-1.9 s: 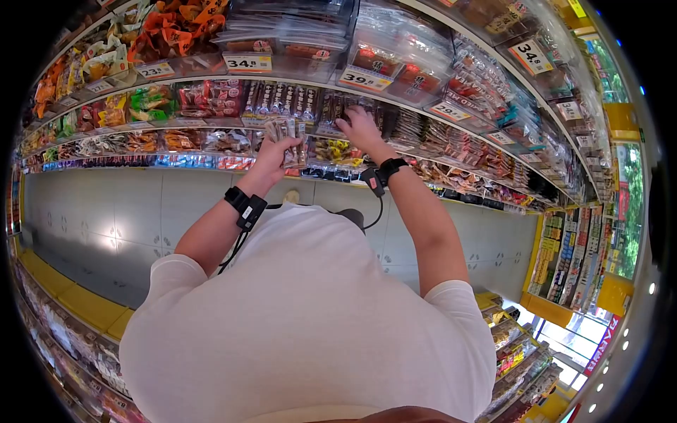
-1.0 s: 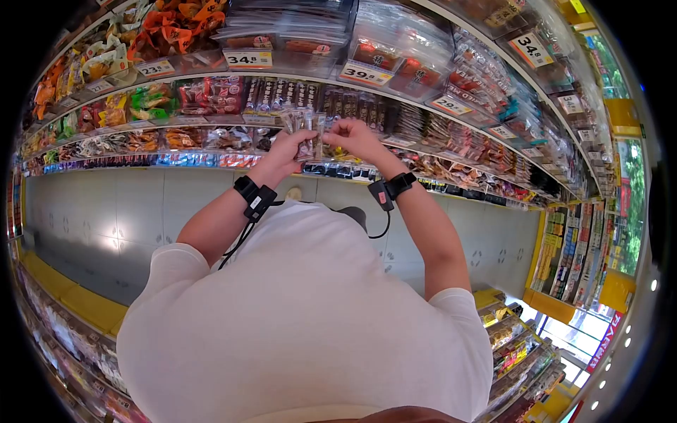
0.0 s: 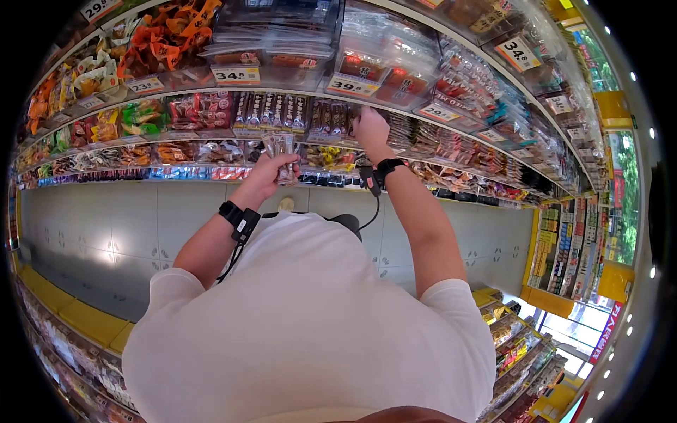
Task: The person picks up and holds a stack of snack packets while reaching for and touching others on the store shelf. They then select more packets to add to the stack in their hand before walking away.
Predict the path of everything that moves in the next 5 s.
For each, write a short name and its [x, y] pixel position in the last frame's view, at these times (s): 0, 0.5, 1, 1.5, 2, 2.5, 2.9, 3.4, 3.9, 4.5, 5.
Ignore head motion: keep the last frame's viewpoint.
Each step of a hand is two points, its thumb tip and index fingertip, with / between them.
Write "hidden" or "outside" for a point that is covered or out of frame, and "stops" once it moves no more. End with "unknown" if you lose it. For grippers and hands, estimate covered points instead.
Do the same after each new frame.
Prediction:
bunch of clear-wrapped snack sticks: [280, 149] [283, 148] [300, 139] [312, 140] [290, 146] [284, 147] [293, 145] [303, 136] [285, 145] [279, 149] [302, 140]
left hand: [293, 156]/[297, 156] [296, 155]/[300, 156] [309, 147]/[317, 142] [320, 149]/[327, 141] [299, 152]/[305, 143] [293, 152]/[298, 144] [304, 152]/[311, 149] [317, 143]/[320, 136] [296, 147]/[303, 147] [290, 152]/[297, 150] [310, 142]/[315, 143]
right hand: [357, 116]/[361, 114] [337, 134]/[345, 124] [333, 137]/[335, 138] [327, 154]/[330, 154] [368, 127]/[368, 127] [348, 136]/[359, 133] [348, 138]/[360, 137] [325, 153]/[328, 150] [360, 132]/[364, 130] [362, 135]/[364, 132] [327, 159]/[329, 157]

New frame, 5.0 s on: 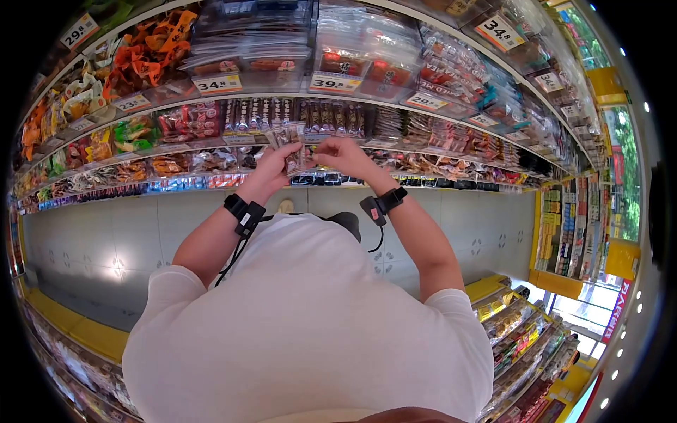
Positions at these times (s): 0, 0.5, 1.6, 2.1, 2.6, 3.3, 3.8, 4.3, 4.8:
bunch of clear-wrapped snack sticks: [290, 142] [297, 141] [274, 155] [283, 150] [299, 143] [279, 153] [280, 156] [276, 152] [291, 144]
clear-wrapped brown snack stick: hidden [320, 144] [350, 117] hidden hidden hidden hidden hidden hidden
clear-wrapped brown snack stick: hidden hidden hidden hidden hidden [343, 125] [335, 112] hidden hidden
left hand: [298, 143]/[303, 143] [309, 145]/[312, 139] [282, 158]/[288, 155] [294, 154]/[297, 150] [310, 145]/[315, 141] [288, 156]/[289, 150] [290, 156]/[289, 155] [288, 154]/[296, 154] [299, 144]/[308, 140]
right hand: [317, 159]/[319, 156] [320, 153]/[322, 152] [346, 130]/[351, 124] [337, 139]/[345, 130] [320, 148]/[325, 150] [339, 134]/[351, 132] [333, 120]/[344, 109] [331, 129]/[337, 123] [326, 137]/[327, 137]

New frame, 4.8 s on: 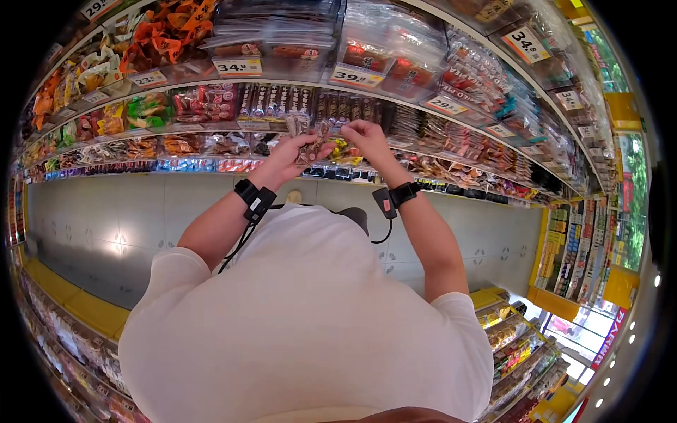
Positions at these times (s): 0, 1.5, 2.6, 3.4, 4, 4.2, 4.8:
bunch of clear-wrapped snack sticks: [307, 134] [292, 145] [311, 129] [298, 137] [288, 140] [288, 142] [295, 134]
clear-wrapped brown snack stick: hidden hidden hidden [354, 114] [340, 110] [335, 109] hidden
left hand: [314, 135]/[324, 132] [293, 132]/[301, 143] [317, 127]/[323, 126] [299, 135]/[309, 135] [295, 142]/[299, 138] [289, 145]/[293, 144] [300, 135]/[302, 130]
right hand: [342, 130]/[343, 131] [348, 108]/[354, 111] [330, 140]/[331, 138] [353, 121]/[355, 125] [331, 104]/[338, 95] [337, 111]/[344, 109] [342, 116]/[342, 119]

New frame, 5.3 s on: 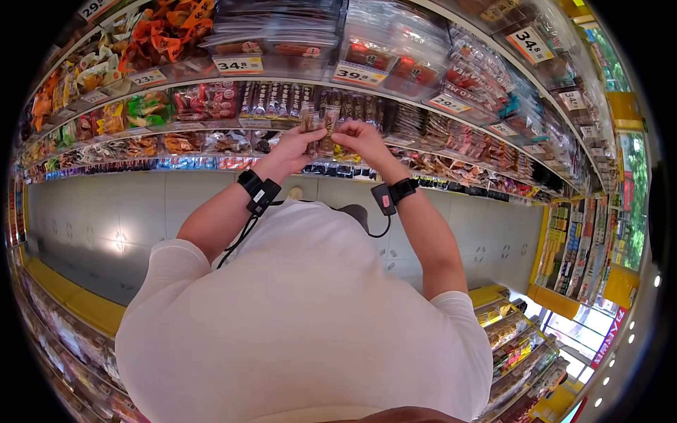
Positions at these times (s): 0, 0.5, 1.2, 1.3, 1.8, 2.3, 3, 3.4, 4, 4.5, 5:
bunch of clear-wrapped snack sticks: [310, 125] [297, 141] [280, 137] [280, 136] [290, 131] [306, 119] [303, 142] [292, 137] [295, 133] [326, 128] [351, 130]
clear-wrapped brown snack stick: [330, 127] [353, 125] [332, 106] [329, 104] hidden hidden hidden hidden hidden hidden hidden
clear-wrapped brown snack stick: hidden hidden hidden hidden hidden [327, 129] [350, 121] hidden hidden hidden hidden
left hand: [322, 129]/[325, 125] [297, 125]/[314, 133] [289, 140]/[285, 138] [290, 139]/[284, 138] [301, 133]/[296, 133] [324, 124]/[325, 128] [301, 134]/[303, 134] [289, 136]/[290, 136] [288, 132]/[291, 131] [316, 128]/[317, 128] [329, 126]/[330, 127]
right hand: [334, 137]/[337, 138] [355, 125]/[355, 130] [330, 105]/[333, 105] [330, 106]/[336, 107] [325, 124]/[329, 128] [328, 142]/[334, 142] [351, 124]/[353, 126] [331, 100]/[338, 98] [325, 105]/[328, 112] [340, 131]/[341, 132] [374, 127]/[372, 131]

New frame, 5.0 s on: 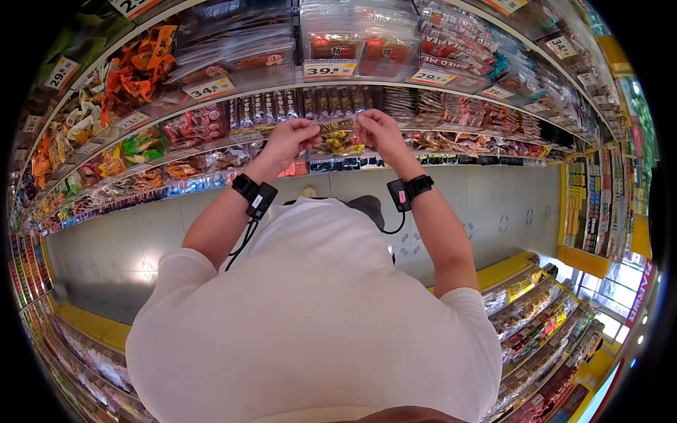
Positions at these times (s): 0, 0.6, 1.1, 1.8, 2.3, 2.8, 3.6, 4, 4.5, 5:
bunch of clear-wrapped snack sticks: [337, 126] [338, 130] [326, 94] hidden hidden hidden hidden hidden hidden hidden
left hand: [315, 126]/[317, 126] [332, 135]/[335, 134] [278, 144]/[279, 142] [285, 134]/[288, 132] [344, 128]/[345, 103] [353, 125]/[344, 97] [353, 125]/[346, 99] [354, 124]/[347, 99] [356, 123]/[347, 96] [367, 96]/[324, 86]
right hand: [360, 118]/[359, 122] [339, 122]/[345, 123] [320, 102]/[327, 95] [346, 112]/[350, 105] [428, 166]/[430, 162] [441, 181]/[442, 178] [447, 166]/[448, 161] [456, 185]/[454, 183] [454, 193]/[449, 192] [454, 190]/[450, 189]

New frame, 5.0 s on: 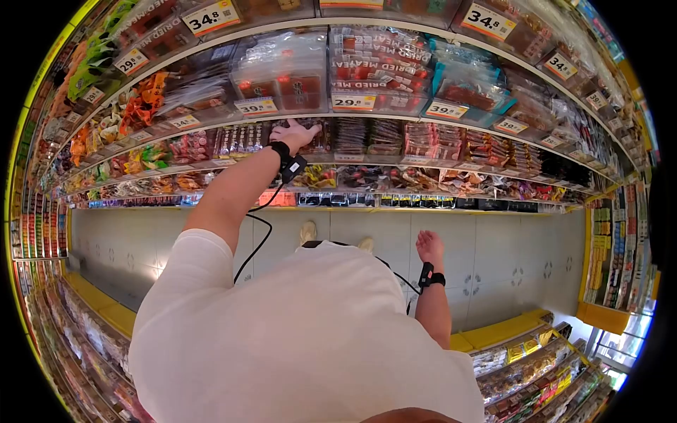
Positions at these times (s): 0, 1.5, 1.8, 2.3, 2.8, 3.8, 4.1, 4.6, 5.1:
left hand: [321, 129]/[288, 121] [286, 147]/[271, 130] [253, 139]/[234, 128] [248, 141]/[230, 127] [246, 139]/[228, 127] [314, 186]/[315, 185] [321, 202]/[320, 200] [315, 219]/[315, 218] [315, 225]/[313, 223]
right hand: [429, 231]/[425, 230] [426, 230]/[423, 230] [412, 229]/[409, 228] [387, 241]/[385, 241] [387, 242]/[388, 241] [425, 151]/[431, 129] [421, 152]/[419, 118] stops

